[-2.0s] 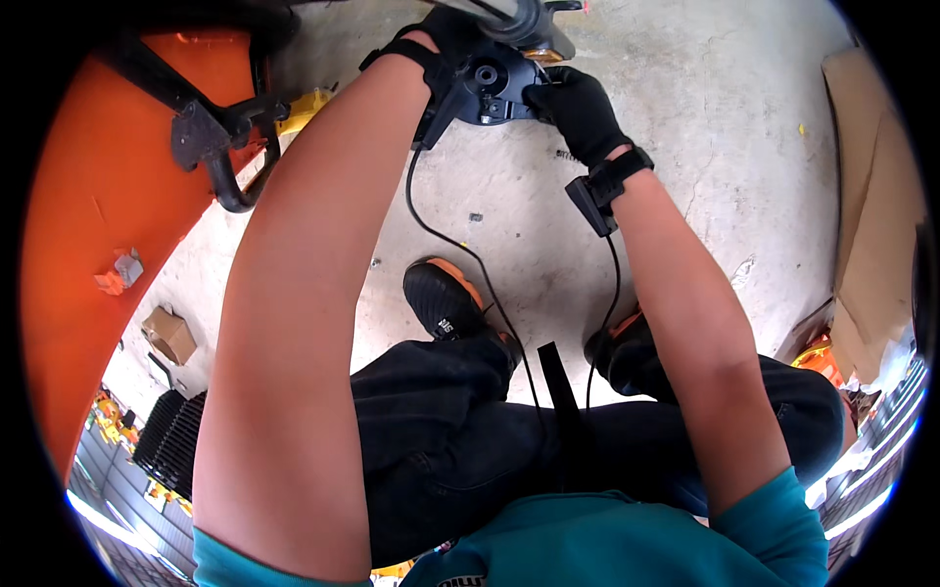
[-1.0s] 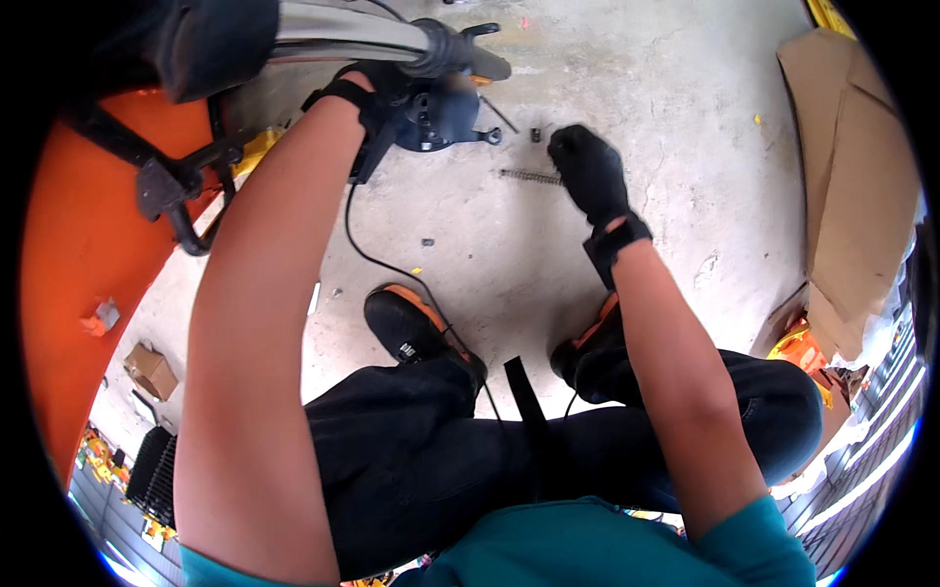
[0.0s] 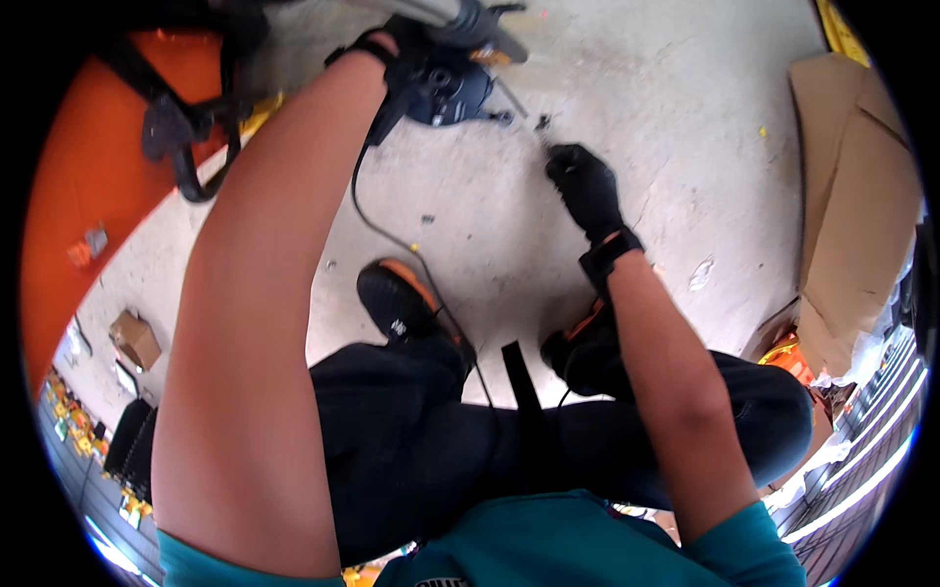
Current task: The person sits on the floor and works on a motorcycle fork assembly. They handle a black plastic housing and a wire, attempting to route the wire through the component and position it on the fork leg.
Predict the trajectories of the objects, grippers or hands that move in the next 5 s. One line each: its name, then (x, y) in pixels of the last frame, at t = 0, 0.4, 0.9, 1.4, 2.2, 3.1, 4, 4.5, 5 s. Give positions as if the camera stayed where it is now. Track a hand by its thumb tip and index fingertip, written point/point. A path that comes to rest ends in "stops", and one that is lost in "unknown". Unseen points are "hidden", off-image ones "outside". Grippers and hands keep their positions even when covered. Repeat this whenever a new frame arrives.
black round brake housing: (446, 88) (445, 90) (451, 86) (463, 86) (477, 84) (463, 84) (445, 92) stops
metal coil spring: (538, 138) (535, 129) (533, 129) (518, 104) hidden hidden (497, 86) hidden hidden
black brake cable with rod end: (513, 98) (515, 97) (515, 97) (511, 85) hidden hidden (495, 87) hidden hidden
left hand: (489, 47)/(482, 45) (484, 54)/(478, 52) (485, 44)/(480, 43) (492, 32)/(488, 30) (480, 34)/(462, 34) (480, 23)/(462, 26) (480, 48)/(468, 42) (472, 50)/(465, 42) (464, 51)/(464, 41)
right hand: (552, 165)/(554, 156) (545, 159)/(546, 151) (548, 158)/(549, 148) (542, 132)/(541, 122) (503, 84)/(495, 85) (507, 81)/(500, 85) (499, 92)/(498, 97) (501, 83)/(496, 86) (495, 86)/(495, 89)

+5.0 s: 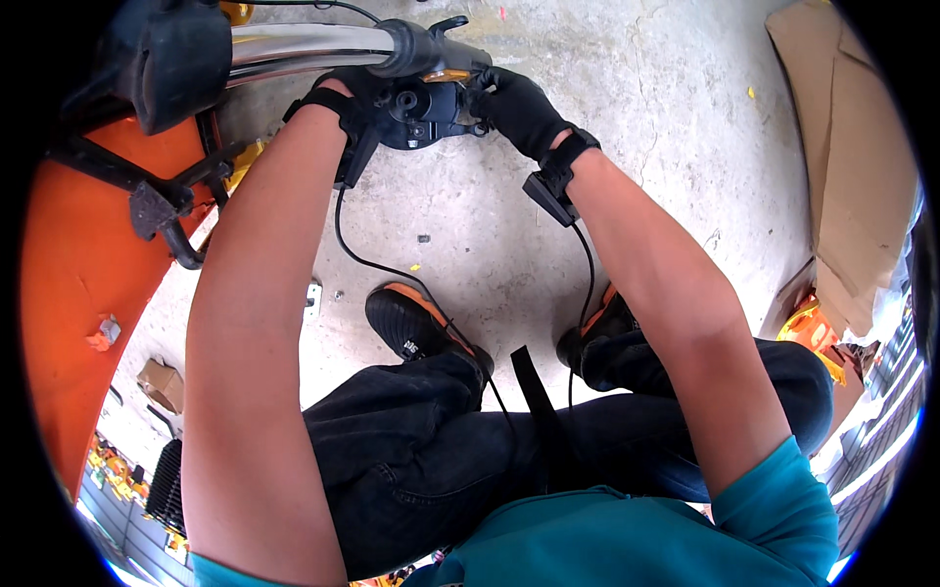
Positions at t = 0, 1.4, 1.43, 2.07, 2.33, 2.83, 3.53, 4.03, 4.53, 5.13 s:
black round brake housing: (417, 113) (423, 110) (422, 110) (425, 111) (388, 102) (383, 104) (430, 127) (435, 129) (429, 130) (437, 129)
black brake cable with rod end: hidden (475, 88) (474, 88) (478, 103) (484, 108) (496, 117) (477, 106) (479, 109) (471, 100) (479, 100)
left hand: (430, 65)/(429, 54) (440, 68)/(437, 52) (441, 67)/(438, 51) (394, 82)/(395, 64) (474, 129)/(498, 108) (467, 117)/(468, 108) (465, 101)/(465, 83) (465, 111)/(462, 108) (452, 99)/(445, 96) (454, 99)/(446, 103)
right hand: (470, 94)/(471, 97) (502, 93)/(499, 100) (501, 96)/(500, 104) (488, 120)/(496, 130) (492, 125)/(496, 122) (490, 126)/(494, 142) (493, 118)/(505, 127) (499, 111)/(499, 115) (498, 103)/(496, 107) (523, 125)/(536, 117)

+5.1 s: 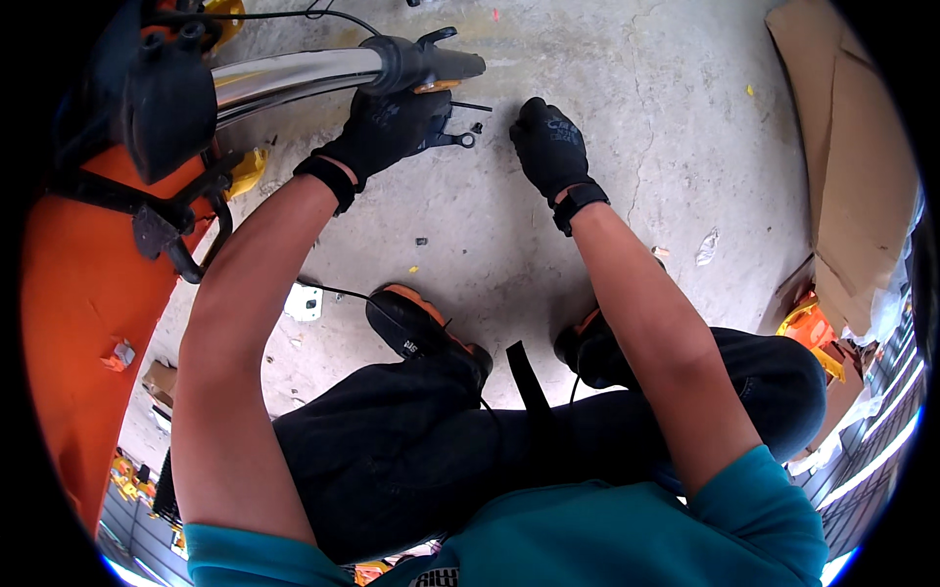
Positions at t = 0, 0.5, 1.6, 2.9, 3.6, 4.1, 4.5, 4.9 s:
black round brake housing: (429, 135) (432, 134) (425, 136) (426, 135) (383, 102) stops
left hand: (445, 105)/(437, 110) (444, 103)/(443, 102) (444, 102)/(438, 105) (462, 95)/(460, 74) (457, 100)/(454, 75) (456, 103)/(456, 83) stops
right hand: (515, 127)/(529, 119) (515, 133)/(507, 129) (500, 139)/(491, 136) (479, 106)/(493, 111) (486, 112)/(497, 115) (506, 134)/(498, 123) (476, 149)/(480, 143) (470, 141)/(484, 146)

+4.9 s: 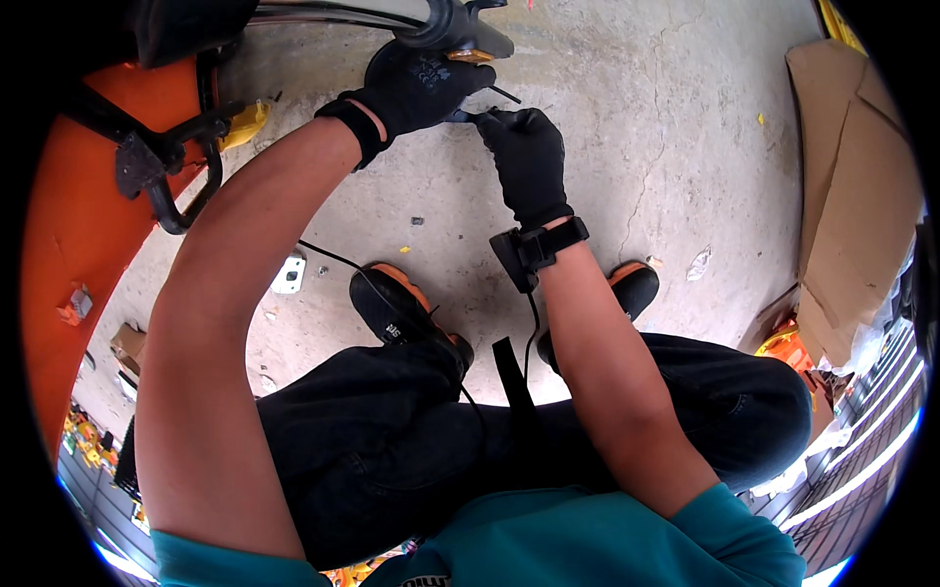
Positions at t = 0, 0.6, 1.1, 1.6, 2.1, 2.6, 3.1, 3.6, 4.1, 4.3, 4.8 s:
black round brake housing: (397, 68) (394, 68) (391, 67) (393, 65) (398, 67) (400, 67) (397, 67) (436, 110) (440, 115) (440, 115) (434, 95)
black brake cable with rod end: (505, 94) (506, 92) (505, 94) (502, 96) (498, 97) (496, 100) (494, 97) (483, 98) (480, 102) (480, 101) (472, 105)
left hand: (484, 83)/(476, 63) (491, 74)/(483, 60) (483, 75)/(479, 57) (479, 84)/(477, 65) (469, 81)/(470, 72) (472, 92)/(467, 86) (465, 85)/(467, 82) (456, 92)/(455, 89) (451, 100)/(455, 89) (453, 97)/(458, 89) (437, 108)/(448, 83)
right hand: (485, 123)/(498, 131) (490, 116)/(492, 114) (485, 121)/(488, 113) (490, 125)/(483, 109) (493, 121)/(477, 122) (484, 121)/(475, 124) (480, 116)/(466, 124) (477, 125)/(468, 126) (477, 125)/(469, 124) (472, 123)/(463, 123) (469, 126)/(461, 124)

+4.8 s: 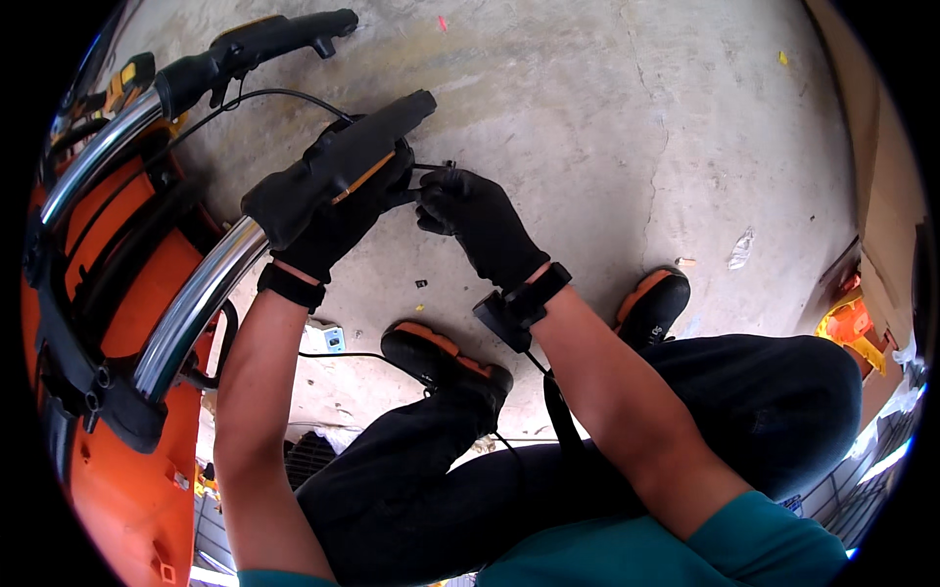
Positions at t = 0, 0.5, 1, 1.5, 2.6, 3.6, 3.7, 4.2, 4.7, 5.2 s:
black round brake housing: (385, 173) (400, 160) (400, 162) (401, 160) (408, 167) (408, 157) (408, 156) (412, 151) stops
black brake cable with rod end: (429, 166) (429, 179) (424, 190) (419, 195) (430, 183) (422, 187) (422, 185) (430, 180) (425, 188) (434, 192)
left hand: (394, 184)/(396, 152) (399, 182)/(403, 158) (353, 204)/(383, 172) (380, 198)/(388, 169) (397, 190)/(404, 150) (372, 186)/(403, 172) (376, 184)/(408, 170) (399, 184)/(414, 169) (392, 186)/(415, 170) (402, 187)/(430, 175)
right hand: (430, 193)/(424, 191) (445, 195)/(442, 184) (436, 217)/(440, 191) (438, 213)/(441, 191) (443, 204)/(444, 181) (431, 205)/(435, 192) (433, 203)/(437, 190) (438, 204)/(439, 194) (437, 204)/(437, 193) (440, 210)/(439, 205)

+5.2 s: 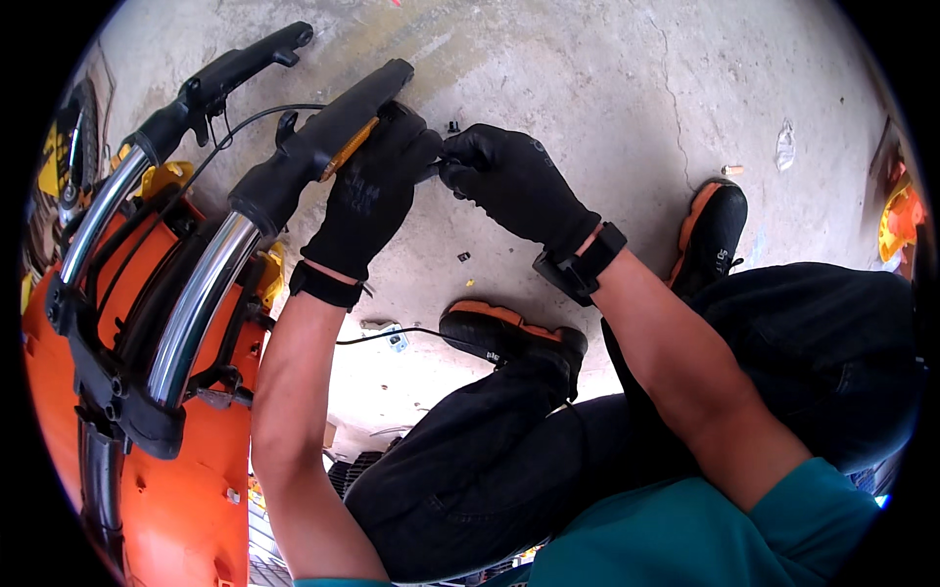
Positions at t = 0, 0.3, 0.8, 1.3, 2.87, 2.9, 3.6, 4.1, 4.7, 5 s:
black brake cable with rod end: (441, 158) (433, 145) (433, 152) (434, 153) (427, 153) (427, 153) stops
left hand: (408, 164)/(432, 143) (412, 157)/(426, 134) (406, 163)/(420, 139) (403, 162)/(424, 142) (396, 166)/(403, 141) (397, 165)/(404, 141) (397, 160)/(405, 140) (393, 160)/(401, 137) stops
right hand: (450, 173)/(450, 169) (449, 170)/(447, 159) (446, 165)/(445, 157) (444, 169)/(439, 169) (443, 166)/(443, 170) (444, 165)/(442, 167) (459, 150)/(441, 156) (449, 155)/(442, 163) (452, 153)/(441, 153) (465, 142)/(446, 150)

